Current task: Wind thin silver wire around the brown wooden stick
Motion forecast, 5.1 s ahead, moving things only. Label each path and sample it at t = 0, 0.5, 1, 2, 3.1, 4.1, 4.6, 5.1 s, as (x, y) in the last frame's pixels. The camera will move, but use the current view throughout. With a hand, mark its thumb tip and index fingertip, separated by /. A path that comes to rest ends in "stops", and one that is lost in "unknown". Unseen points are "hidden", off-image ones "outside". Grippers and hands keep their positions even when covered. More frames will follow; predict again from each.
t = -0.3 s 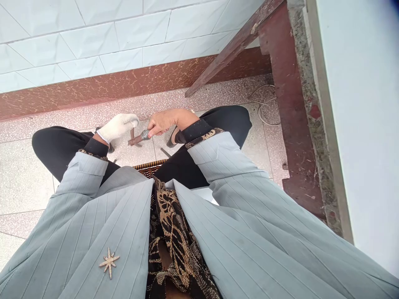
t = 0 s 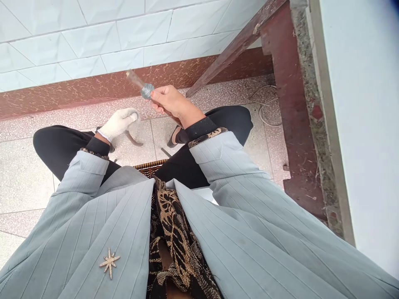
brown wooden stick: (139, 84) (151, 122) (135, 117) (136, 112) (135, 100) (135, 126) (154, 126) (139, 117)
thin silver wire: (147, 91) (144, 123) (144, 117) (144, 113) (144, 103) (143, 124) (148, 127) (148, 116)
curved brown piece: (133, 140) (127, 148) (130, 146) (136, 142) (132, 136) (130, 140) (133, 139) hidden
right hand: (142, 93)/(148, 106) (149, 126)/(157, 126) (142, 122)/(151, 124) (143, 119)/(153, 121) (142, 108)/(153, 112) (145, 129)/(155, 127) (152, 130)/(159, 128) (147, 121)/(158, 122)

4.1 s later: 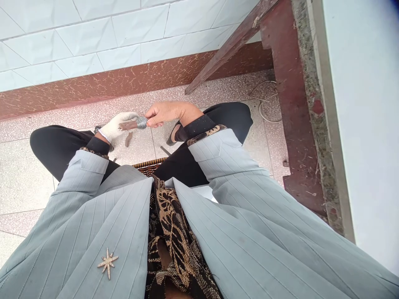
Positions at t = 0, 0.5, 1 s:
brown wooden stick: (133, 125) (152, 124) (137, 115)
thin silver wire: (142, 122) (146, 125) (146, 114)
right hand: (143, 127)/(153, 126) (151, 128)/(158, 127) (145, 120)/(156, 120)

